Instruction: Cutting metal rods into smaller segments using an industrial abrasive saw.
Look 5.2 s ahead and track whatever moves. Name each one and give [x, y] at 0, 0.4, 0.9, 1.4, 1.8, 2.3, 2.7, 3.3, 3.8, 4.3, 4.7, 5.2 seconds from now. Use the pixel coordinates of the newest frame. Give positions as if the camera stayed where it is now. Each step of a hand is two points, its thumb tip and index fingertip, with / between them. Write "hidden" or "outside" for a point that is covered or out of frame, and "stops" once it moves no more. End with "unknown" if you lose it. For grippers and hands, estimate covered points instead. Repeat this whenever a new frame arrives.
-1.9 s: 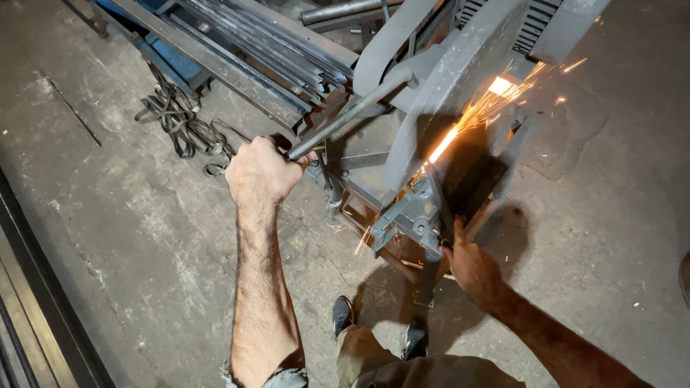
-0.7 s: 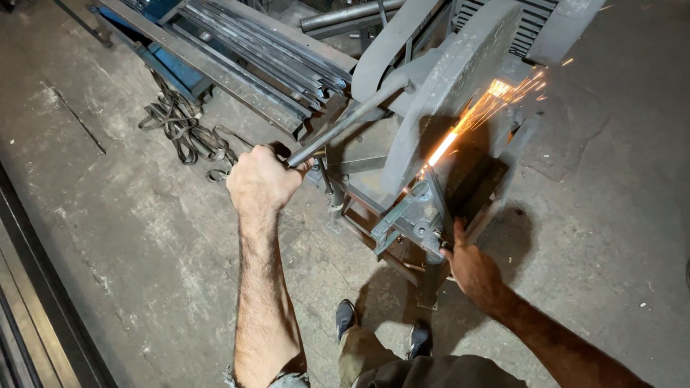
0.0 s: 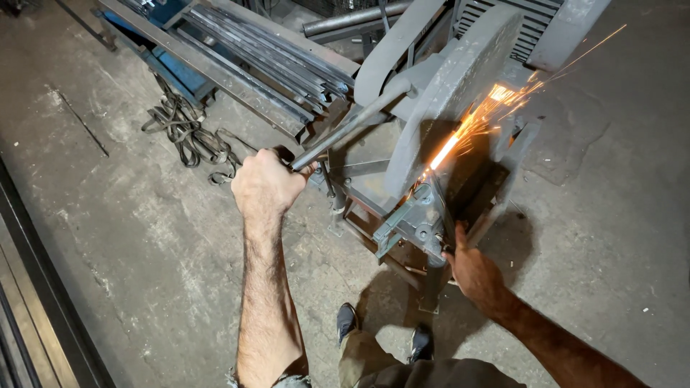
left hand: [318, 166]/[285, 170] [318, 165]/[285, 170] [317, 167]/[285, 175] [314, 166]/[282, 174] [309, 166]/[281, 174] [313, 167]/[280, 176] [312, 167]/[282, 175] [313, 166]/[281, 177] [308, 166]/[283, 176] [302, 168]/[284, 175] stops

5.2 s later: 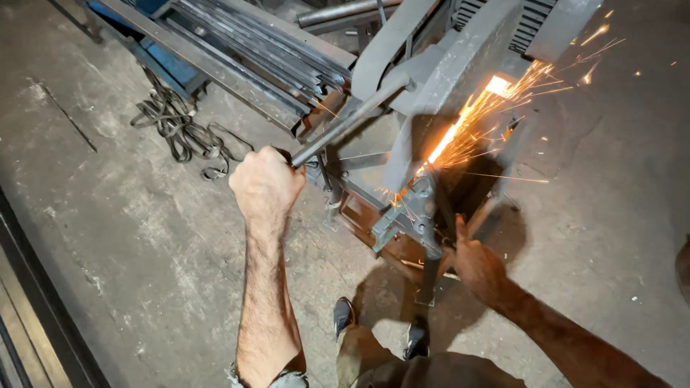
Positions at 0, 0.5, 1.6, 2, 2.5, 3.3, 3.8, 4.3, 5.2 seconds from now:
grey abrasive saw head with lever: [453, 86] [451, 88] [453, 92] [451, 93] [450, 93] [451, 93] [453, 93] [443, 111] outside
left hand: [298, 161]/[280, 170] [296, 169]/[282, 172] [293, 173]/[283, 174] [293, 172]/[283, 174] [294, 173]/[282, 175] [293, 173]/[282, 176] [293, 175]/[282, 176] [297, 205]/[289, 206] outside
right hand: [446, 251]/[465, 216] [444, 250]/[464, 216] [445, 252]/[465, 219] [448, 252]/[468, 218] [449, 253]/[470, 219] [448, 254]/[470, 221] [449, 252]/[469, 218] [451, 261]/[468, 226] [428, 211]/[442, 205]

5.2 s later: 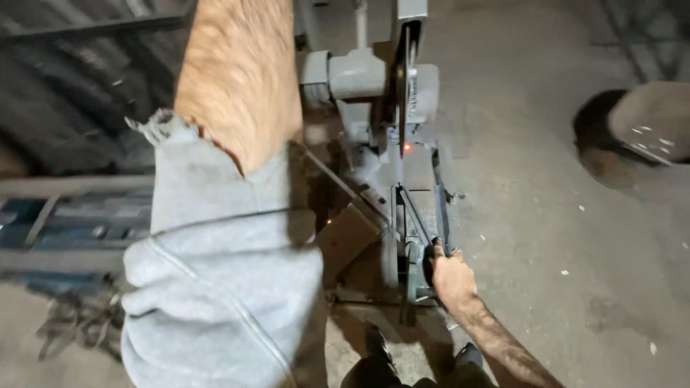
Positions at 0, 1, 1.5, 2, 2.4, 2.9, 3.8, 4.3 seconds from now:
grey abrasive saw head with lever: [401, 48] [415, 98] stops
steel vise T-handle: hidden [317, 305] [312, 297] [305, 291] [307, 288] [308, 294] [290, 293] [301, 285]
left hand: [372, 34]/[334, 12] [305, 282]/[305, 283] [306, 286]/[307, 279] [298, 279]/[303, 285] [296, 279]/[301, 282] [318, 272]/[324, 289] [280, 268]/[292, 264] [307, 300]/[310, 288]
right hand: [436, 260]/[441, 246] [323, 318]/[335, 307] [318, 318]/[331, 317] [319, 304]/[325, 295] [319, 307]/[322, 292] [301, 326]/[310, 325] [357, 352]/[366, 354] [367, 360]/[377, 359]

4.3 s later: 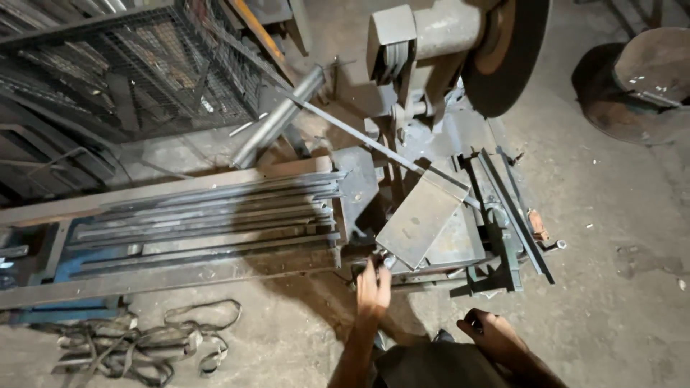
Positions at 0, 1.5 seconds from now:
long flat metal bar: [347, 128] [304, 74]
steel vise T-handle: [384, 262] [370, 248]
left hand: [386, 278]/[383, 265] [375, 124]/[372, 118]
right hand: [460, 325]/[467, 322] [434, 348]/[445, 353]

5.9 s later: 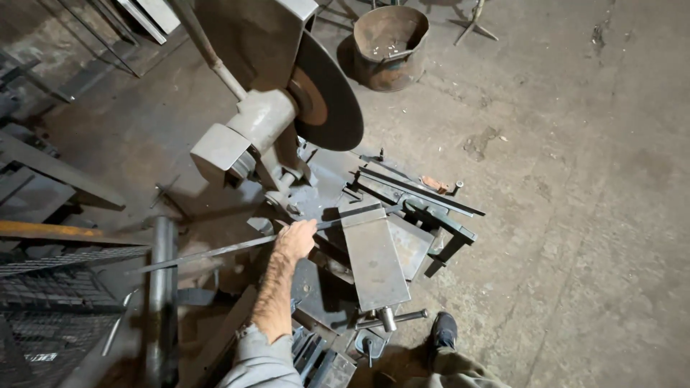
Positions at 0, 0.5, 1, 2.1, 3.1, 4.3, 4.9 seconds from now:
long flat metal bar: [253, 242] [264, 243] [262, 248] [265, 246] [271, 247] [273, 248] [273, 255]
steel vise T-handle: [389, 320] [389, 320] [389, 320] [391, 330] [392, 324] [394, 330] [400, 334]
left hand: [312, 230]/[313, 226] [334, 220]/[332, 216] [337, 223]/[334, 217] [341, 223]/[336, 221] [340, 226]/[334, 225] [340, 245]/[336, 245] [348, 305]/[356, 322]

